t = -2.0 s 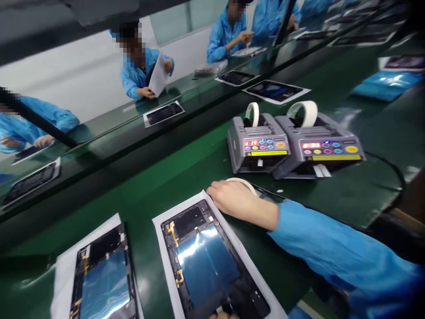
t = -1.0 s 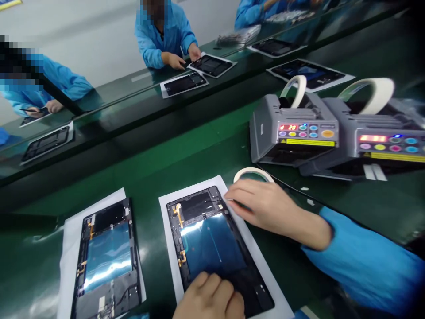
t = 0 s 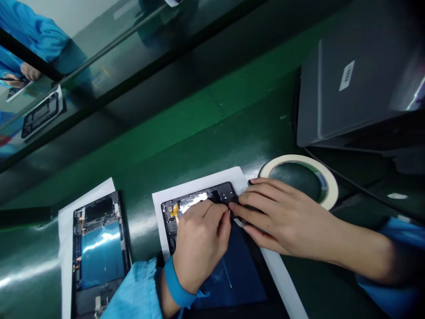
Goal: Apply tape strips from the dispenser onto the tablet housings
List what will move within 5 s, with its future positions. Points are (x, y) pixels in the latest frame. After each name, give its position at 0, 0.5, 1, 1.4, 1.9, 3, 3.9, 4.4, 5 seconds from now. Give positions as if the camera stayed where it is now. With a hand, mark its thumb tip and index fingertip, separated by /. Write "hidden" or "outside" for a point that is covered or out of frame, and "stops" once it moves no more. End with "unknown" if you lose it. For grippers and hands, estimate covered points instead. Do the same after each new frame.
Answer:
small white tape strip: (239, 222) (238, 223) (230, 206) (229, 205) (226, 205) (227, 200) stops
small white tape strip: outside outside outside outside outside outside outside outside (280, 251)
left hand: (224, 212)/(229, 219) (222, 212)/(227, 216) (221, 213)/(227, 217) (221, 213)/(226, 218) (220, 214)/(226, 219) (223, 205)/(221, 216) (221, 201)/(218, 212) (225, 200)/(219, 212) (230, 204)/(223, 215)
right hand: (244, 222)/(230, 209) (244, 221)/(232, 207) (238, 207)/(233, 204) (238, 208)/(234, 205) (235, 207)/(231, 208) (261, 228)/(247, 226) (423, 262)/(400, 253) outside (312, 261)/(292, 256)

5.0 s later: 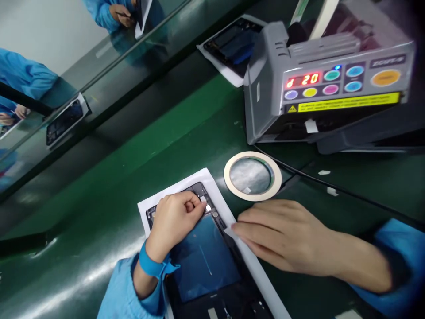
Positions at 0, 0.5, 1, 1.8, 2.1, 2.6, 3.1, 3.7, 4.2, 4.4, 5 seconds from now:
black tablet housing on white sheet: (203, 259) (203, 259) (203, 259) (203, 259) (203, 259) (203, 259) (203, 259) (203, 259) (203, 268) (175, 282) (70, 313)
small white tape strip: (230, 231) (244, 228) (243, 225) (127, 226) (127, 227) (126, 228) (126, 228) (129, 245) (129, 245) (129, 245) hidden
left hand: (203, 202)/(198, 213) (204, 203)/(197, 211) (194, 217)/(192, 219) (166, 242)/(162, 224) (164, 243)/(161, 226) (163, 242)/(162, 226) (162, 242)/(161, 227) (149, 238)/(148, 228) (156, 281)/(166, 260) (124, 290)/(130, 263) (105, 307)/(109, 288)
right hand: (250, 233)/(240, 234) (249, 223)/(245, 225) (252, 218)/(244, 217) (157, 215)/(154, 210) (160, 217)/(157, 215) (160, 216)/(158, 214) (160, 218)/(159, 216) (167, 230)/(161, 223) (207, 278)/(199, 271) (210, 274)/(206, 272) (206, 266)/(204, 263)

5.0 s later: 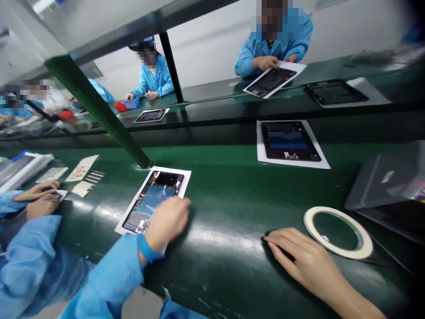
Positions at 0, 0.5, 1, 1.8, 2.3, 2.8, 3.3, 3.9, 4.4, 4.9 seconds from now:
black tablet housing on white sheet: (289, 141) (266, 144) (264, 147) (244, 251) (249, 250) (254, 249) (254, 254) stops
small white tape strip: outside outside outside outside outside outside (286, 211) (277, 230) (275, 235) (276, 238)
left hand: (181, 213)/(185, 207) (228, 278)/(221, 270) (230, 285)/(223, 278) (237, 301)/(225, 299) unknown
right hand: (272, 244)/(266, 243) (264, 165)/(270, 163) (262, 167)/(268, 168) (245, 310)/outside outside outside (298, 217)/(289, 214) (286, 231)/(279, 219) (284, 234)/(278, 220) (285, 235)/(278, 222)

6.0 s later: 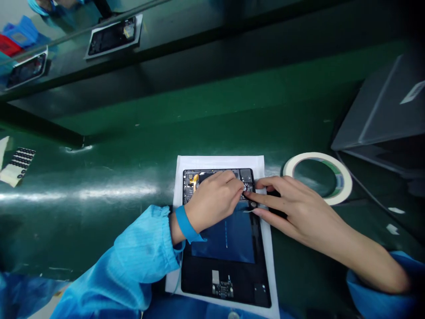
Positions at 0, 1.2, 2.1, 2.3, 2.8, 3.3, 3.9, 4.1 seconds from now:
small white tape strip: (247, 210) (247, 183) (246, 183) (246, 183) (247, 182) (246, 182) (245, 189) hidden
right hand: (258, 208)/(246, 196) (255, 186)/(253, 181) (254, 185)/(254, 183) (254, 184)/(253, 183) (255, 184)/(254, 183) (254, 185)/(252, 183) (250, 195)/(248, 193) (251, 201)/(247, 192)

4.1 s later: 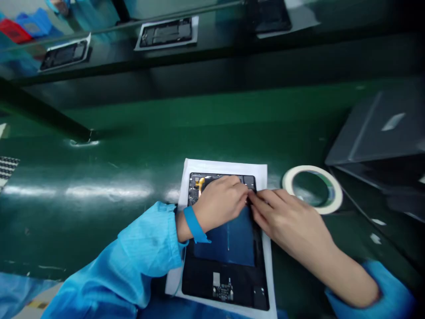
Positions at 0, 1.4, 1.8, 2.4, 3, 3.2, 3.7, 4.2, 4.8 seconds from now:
black tablet housing on white sheet: (224, 237) (224, 237) (224, 237) (224, 237) (224, 237) (224, 237) (224, 237) (224, 237) (192, 228)
small white tape strip: hidden hidden (283, 290) (165, 166) (163, 168) (163, 169) (161, 171) (182, 183) (182, 183)
left hand: (246, 194)/(242, 198) (195, 171)/(194, 186) (181, 212)/(184, 199) (188, 213)/(190, 188) (188, 211)/(189, 188) unknown

